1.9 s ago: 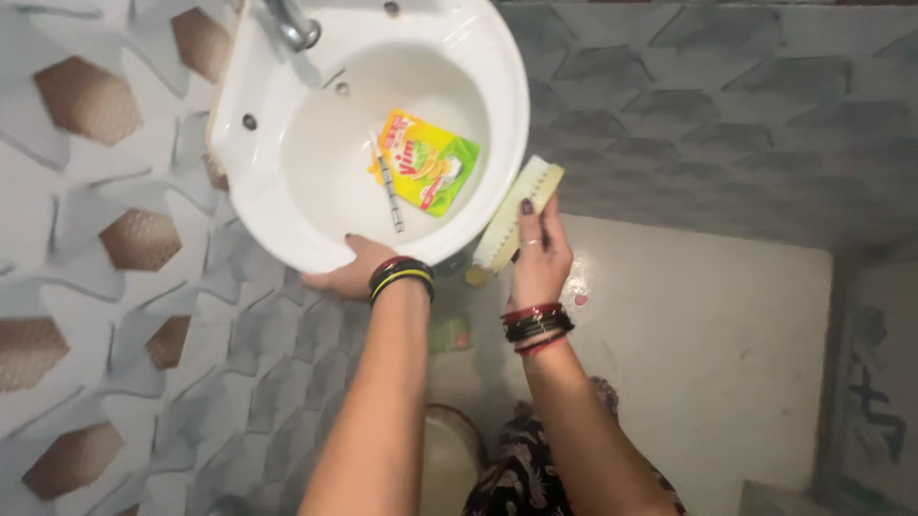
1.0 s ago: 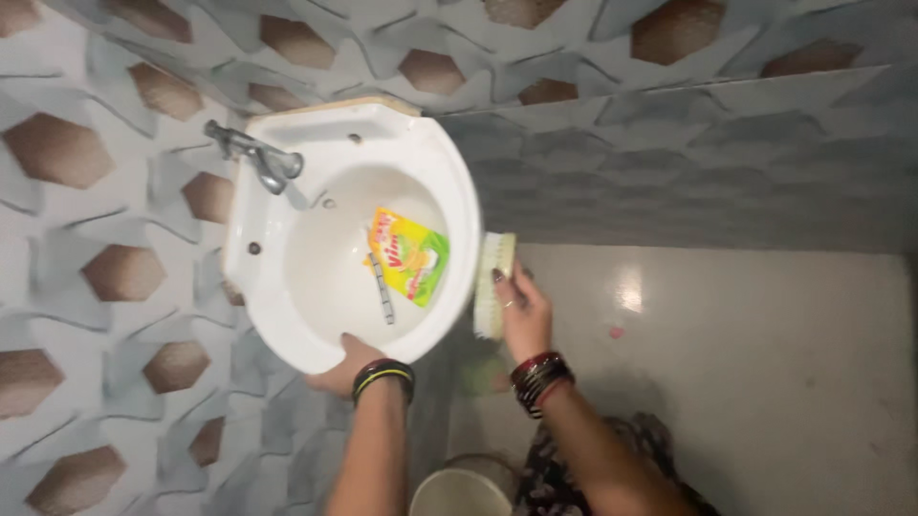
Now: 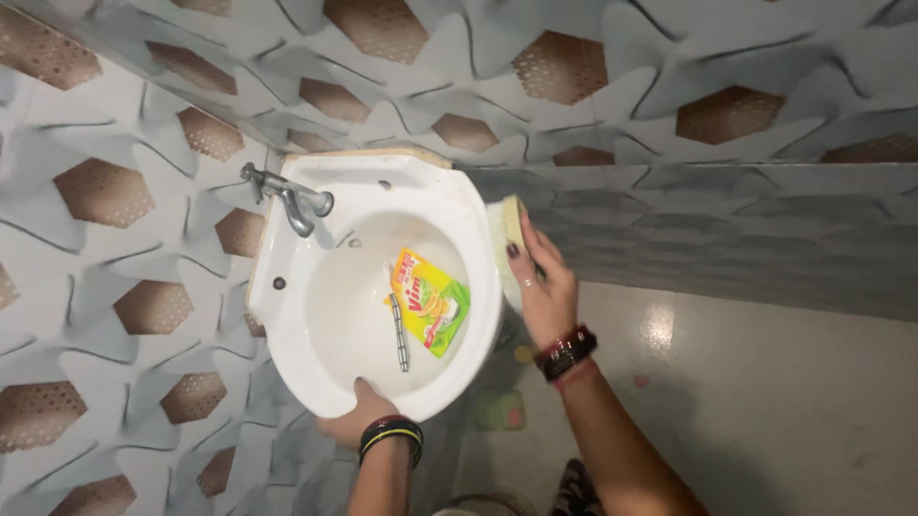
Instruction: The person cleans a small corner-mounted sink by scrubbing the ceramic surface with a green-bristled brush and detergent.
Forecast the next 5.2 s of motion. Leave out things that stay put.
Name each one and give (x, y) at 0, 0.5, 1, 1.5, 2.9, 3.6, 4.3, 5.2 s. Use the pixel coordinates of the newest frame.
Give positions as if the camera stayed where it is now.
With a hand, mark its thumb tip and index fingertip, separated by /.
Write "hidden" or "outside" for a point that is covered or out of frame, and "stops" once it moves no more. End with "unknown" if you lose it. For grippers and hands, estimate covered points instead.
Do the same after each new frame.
pale yellow scrub brush with green and white bristles: (508, 249) (503, 252) (501, 232) (478, 206) (516, 307) (510, 342) (512, 343) (501, 368)
right hand: (519, 257)/(528, 227) (507, 243)/(513, 216) (500, 218)/(501, 206) (492, 218)/(491, 194) (513, 313)/(519, 281) (510, 354)/(524, 319) (510, 363)/(527, 328) (500, 382)/(523, 348)

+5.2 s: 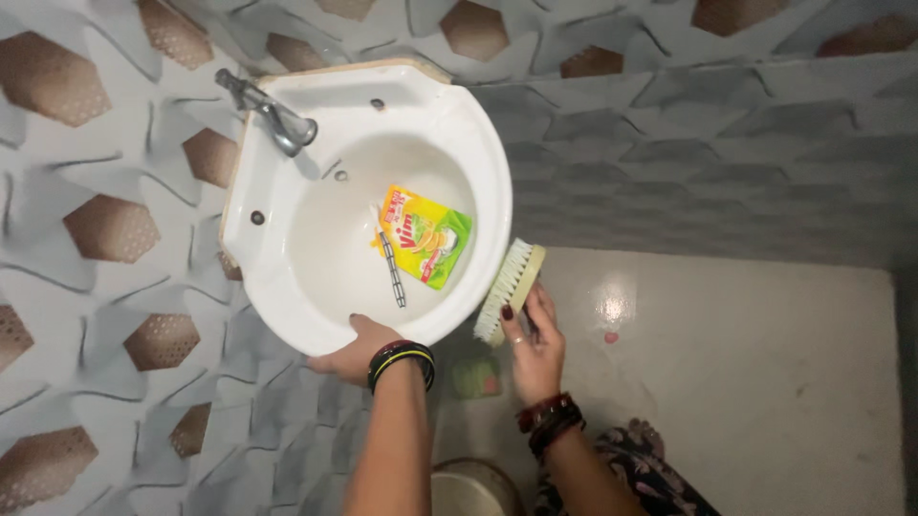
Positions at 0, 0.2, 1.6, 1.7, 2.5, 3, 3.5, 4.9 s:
pale yellow scrub brush with green and white bristles: (509, 291) (516, 273) (494, 312) (494, 318) (499, 305) (508, 282) (505, 292) (496, 320)
right hand: (510, 303)/(530, 271) (511, 293)/(530, 262) (493, 330)/(511, 293) (490, 330)/(508, 294) (494, 318)/(510, 284) (500, 303)/(516, 268) (494, 314)/(510, 276) (486, 334)/(501, 292)

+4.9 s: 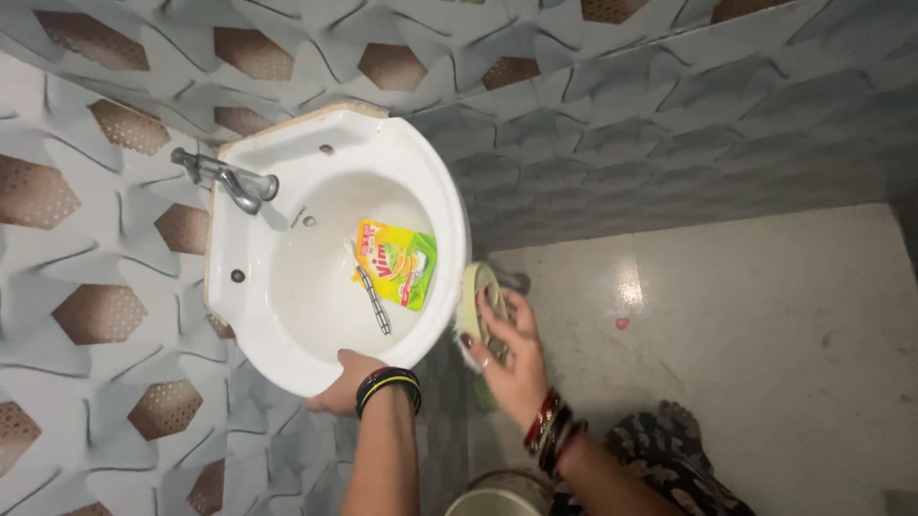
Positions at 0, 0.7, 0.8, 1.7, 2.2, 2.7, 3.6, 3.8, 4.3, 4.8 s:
pale yellow scrub brush with green and white bristles: (478, 314) (465, 197) (457, 190) (472, 153) (489, 188) (484, 306) (459, 334) (439, 357) (453, 345) (418, 364)
left hand: (345, 353)/(312, 387) (344, 356)/(318, 391) (343, 356)/(318, 391) (351, 340)/(314, 383) (355, 341)/(317, 384) (360, 335)/(333, 378) (390, 342)/(406, 339) (431, 368)/(432, 350) (401, 392)/(402, 369) (416, 403)/(397, 368)
right hand: (471, 329)/(478, 287) (467, 219)/(476, 178) (463, 214)/(468, 172) (482, 155)/(476, 131) (493, 198)/(491, 168) (493, 285)/(490, 258) (475, 320)/(461, 312) (465, 332)/(454, 326) (477, 331)/(458, 324) (445, 341)/(420, 342)

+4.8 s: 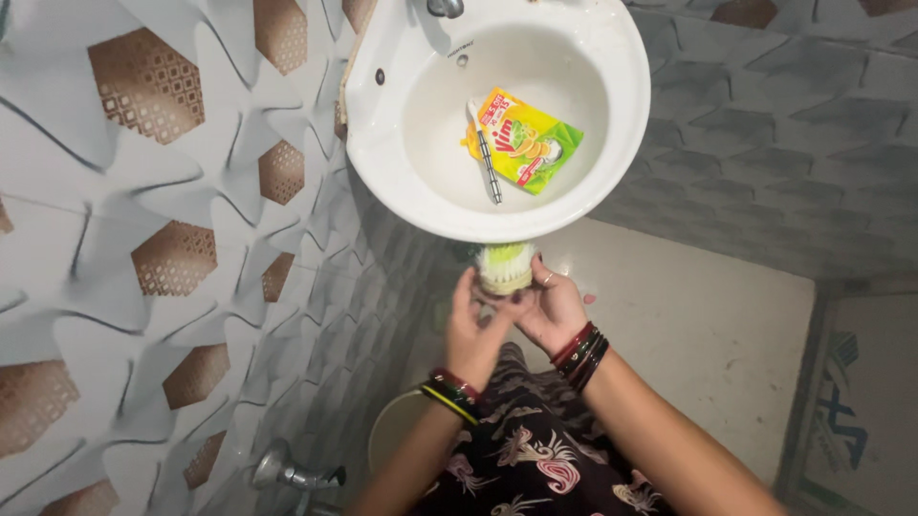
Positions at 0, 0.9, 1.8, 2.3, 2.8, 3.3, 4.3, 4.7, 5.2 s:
pale yellow scrub brush with green and white bristles: (505, 268) (475, 261) (441, 242) (407, 229) (380, 219) (375, 223) (396, 234) (402, 244) (437, 256)
left hand: (510, 301)/(479, 265) (444, 244)/(466, 240) (397, 229)/(432, 217) (368, 193)/(397, 189) (345, 182)/(370, 189) (347, 191)/(372, 199) (371, 200)/(396, 201) (380, 206)/(403, 207) (408, 219)/(439, 212)
right hand: (536, 255)/(502, 249) (514, 258)/(504, 248) (474, 253)/(463, 248) (479, 253)/(467, 245) (585, 167)/(574, 173) (585, 170)/(577, 172) stops

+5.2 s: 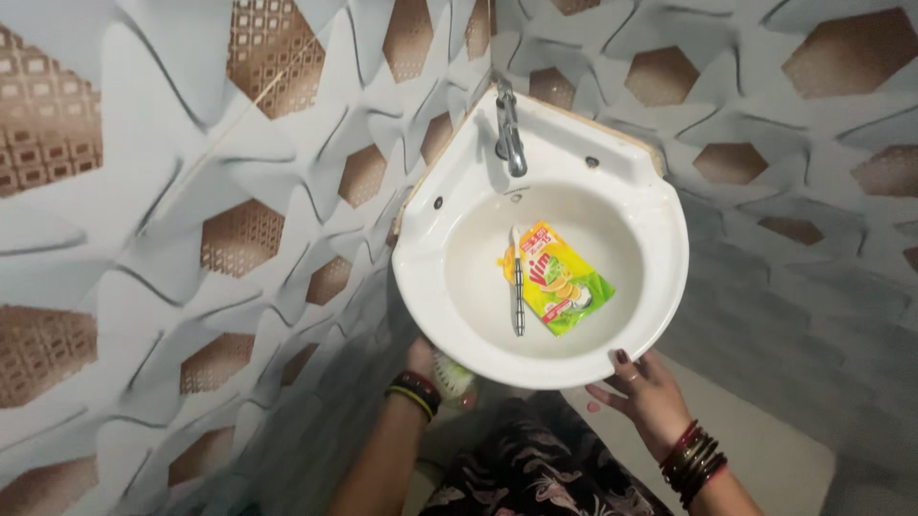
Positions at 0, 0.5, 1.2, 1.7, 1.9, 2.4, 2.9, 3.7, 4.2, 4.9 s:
pale yellow scrub brush with green and white bristles: (450, 376) (453, 370) (481, 384) (516, 393) (524, 403) (531, 437) (626, 453) (470, 366) (473, 384) (397, 305)
left hand: (431, 333)/(462, 332) (429, 337)/(458, 336) (457, 354)/(483, 348) (490, 360)/(521, 356) (509, 378)/(533, 372) (520, 398)/(551, 404) (536, 398)/(516, 390) (421, 342)/(438, 329) (396, 319)/(409, 310) (406, 320)/(416, 308)
right hand: (618, 353)/(609, 343) (614, 356)/(607, 343) (616, 355)/(609, 343) (621, 354)/(612, 343) (621, 351)/(612, 342) (600, 407)/(591, 399) (651, 439)/(613, 410) (464, 395)/(446, 348) (470, 411)/(452, 361) (390, 328)/(377, 284)

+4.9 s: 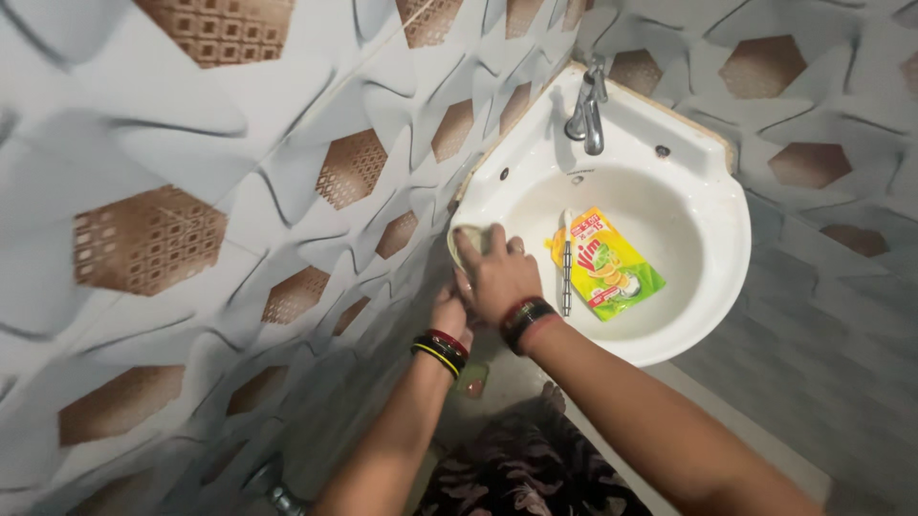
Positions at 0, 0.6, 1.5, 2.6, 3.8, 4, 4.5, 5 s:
pale yellow scrub brush with green and white bristles: (472, 255) (594, 356) (485, 275) (494, 273) (565, 351) (550, 417) (481, 336) hidden
left hand: (461, 280)/(470, 271) (465, 255)/(469, 243) (462, 238)/(476, 234) (481, 256)/(509, 252) (474, 243)/(477, 240) (479, 263)/(466, 254) (476, 290)/(450, 266) (454, 292)/(441, 272)
right hand: (461, 276)/(455, 232) (578, 386)/(554, 332) (480, 296)/(476, 249) (490, 299)/(486, 246) (552, 373)/(546, 315) (561, 383)/(535, 369) (489, 308)/(462, 299) (498, 284)/(477, 275)

